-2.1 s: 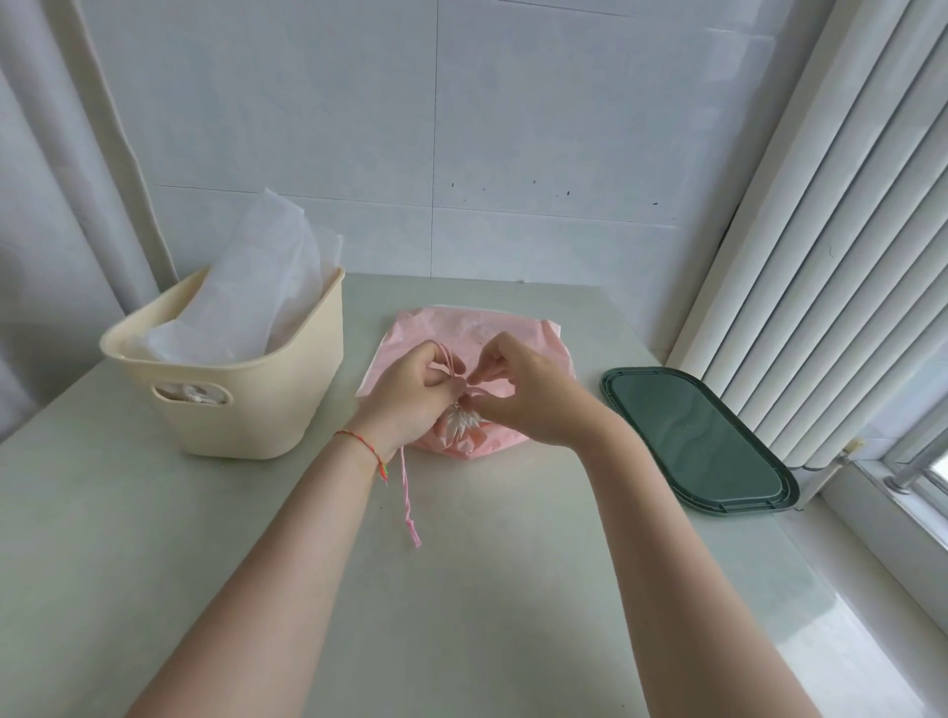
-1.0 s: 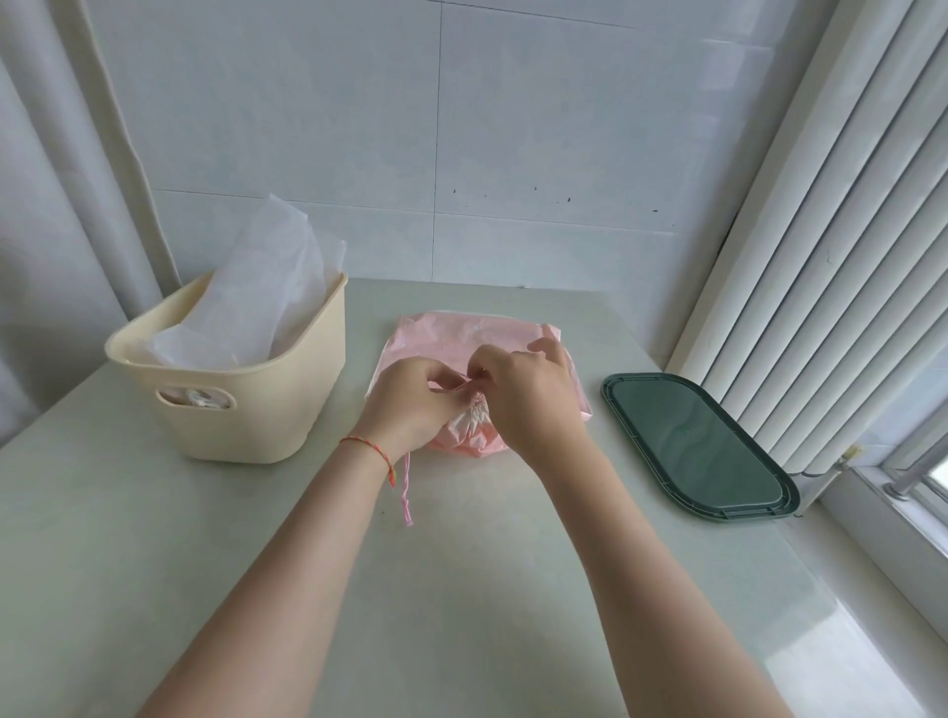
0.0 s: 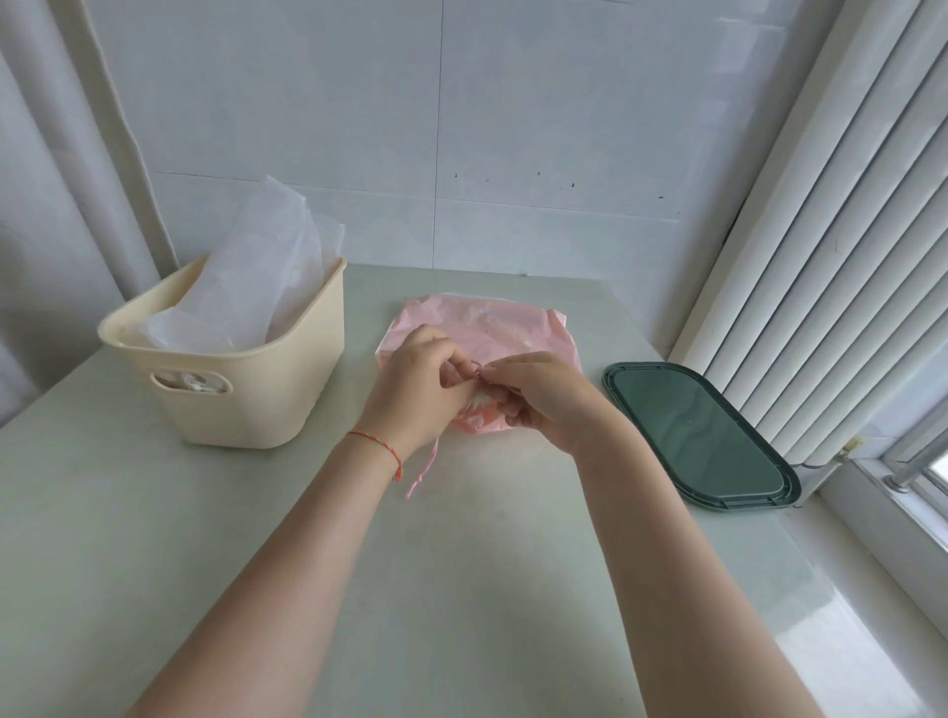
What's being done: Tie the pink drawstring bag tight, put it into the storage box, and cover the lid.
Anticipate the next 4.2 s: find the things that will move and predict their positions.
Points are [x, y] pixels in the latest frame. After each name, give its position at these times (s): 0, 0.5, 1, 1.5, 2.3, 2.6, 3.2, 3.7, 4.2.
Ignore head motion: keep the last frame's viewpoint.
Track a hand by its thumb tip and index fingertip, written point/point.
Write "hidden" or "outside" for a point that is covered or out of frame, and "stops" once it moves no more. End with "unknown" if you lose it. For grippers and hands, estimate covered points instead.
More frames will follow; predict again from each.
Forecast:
pink drawstring bag: [477, 352] [476, 354] [475, 359] [476, 391] [506, 459] [501, 450] [504, 442] [486, 470] [476, 459]
left hand: [475, 384]/[469, 380] [467, 364]/[453, 391] [430, 382]/[381, 398] [429, 402]/[426, 368] [478, 410]/[458, 432] [462, 423]/[453, 419] [487, 452]/[488, 414] [481, 452]/[451, 461] [462, 398]/[437, 423]
right hand: [483, 380]/[481, 392] [492, 381]/[478, 379] [510, 378]/[503, 385] [532, 401]/[512, 409] [527, 451]/[522, 442] [522, 439]/[547, 468] [508, 459]/[512, 423] [508, 529]/[487, 470] [473, 419]/[487, 433]

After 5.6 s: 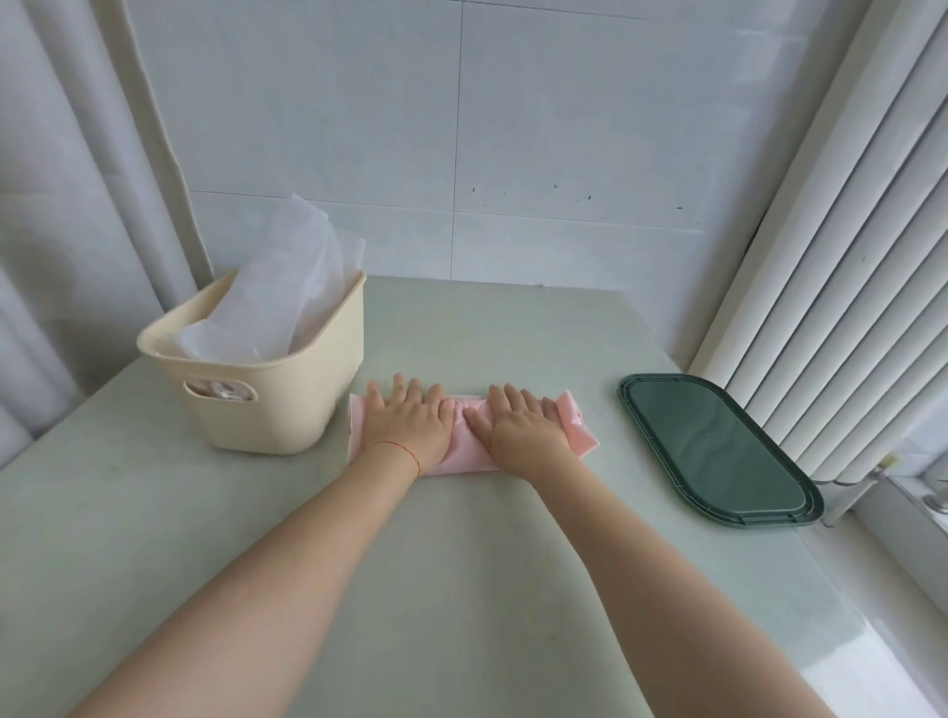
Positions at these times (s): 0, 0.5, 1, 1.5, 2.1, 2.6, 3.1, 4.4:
pink drawstring bag: [465, 435] [501, 488] [498, 555] [494, 529] [494, 405] [545, 291] [396, 330] [412, 364]
cream storage box: [262, 376] [262, 376] [262, 376] [262, 376] [262, 376] [356, 426] [409, 432] [409, 432]
left hand: [445, 400]/[436, 387] [412, 427]/[409, 422] [474, 479]/[488, 471] [471, 452]/[467, 442] [397, 343]/[384, 321] [430, 400]/[415, 401] [384, 309]/[406, 287] [401, 392]/[420, 352]
right hand: [472, 409]/[496, 392] [497, 465]/[530, 469] [519, 475]/[530, 468] [510, 446]/[504, 437] [521, 387]/[518, 346] [575, 282]/[561, 243] [445, 321]/[421, 288] [427, 378]/[428, 334]

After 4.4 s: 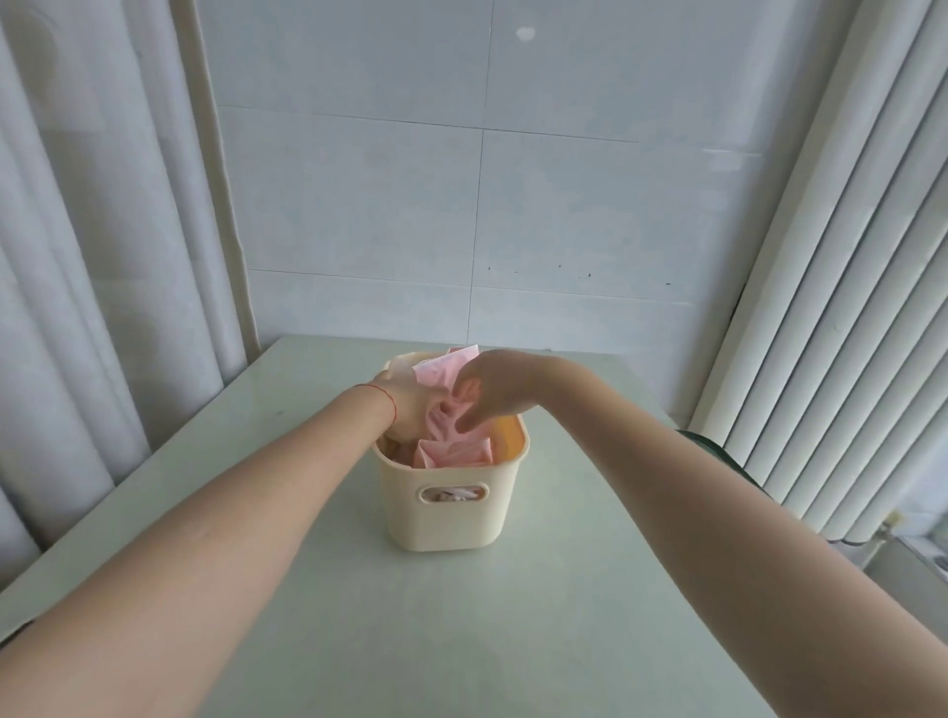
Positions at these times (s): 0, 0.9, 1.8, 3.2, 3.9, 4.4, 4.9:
dark green lid: [717, 456] hidden hidden [809, 530] [599, 340] [421, 332] [433, 353]
left hand: [438, 442]/[453, 408] [453, 423]/[444, 385] [466, 454]/[466, 390] [645, 461]/[651, 473] [437, 334]/[442, 322] [364, 339]/[369, 347] [366, 365]/[358, 359]
right hand: [462, 429]/[460, 392] [459, 432]/[464, 420] [464, 461]/[454, 387] [695, 524]/[678, 514] [627, 352]/[631, 332] [474, 296]/[471, 307] [497, 320]/[495, 325]

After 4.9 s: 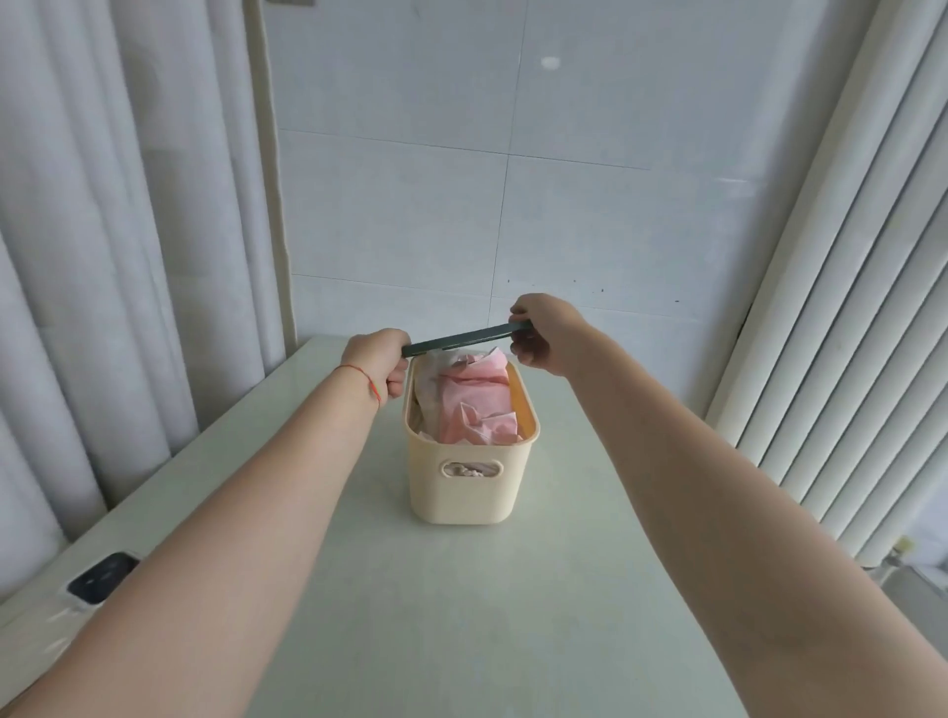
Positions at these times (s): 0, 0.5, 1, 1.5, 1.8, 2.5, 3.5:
cream storage box: [468, 450] [468, 450] [468, 450] [468, 450] [468, 450] [511, 472] [489, 447]
dark green lid: [465, 338] [487, 378] [481, 400] [475, 404] [477, 404] [509, 419] [492, 395]
left hand: [401, 355]/[396, 349] [428, 387]/[424, 389] [421, 400]/[418, 408] [414, 404]/[413, 393] [415, 402]/[421, 383] [522, 408]/[503, 384] [492, 447]/[482, 383]
right hand: [517, 321]/[515, 325] [556, 380]/[548, 375] [558, 412]/[527, 399] [547, 424]/[525, 417] [540, 416]/[524, 390] [539, 389]/[540, 366] [550, 385]/[542, 386]

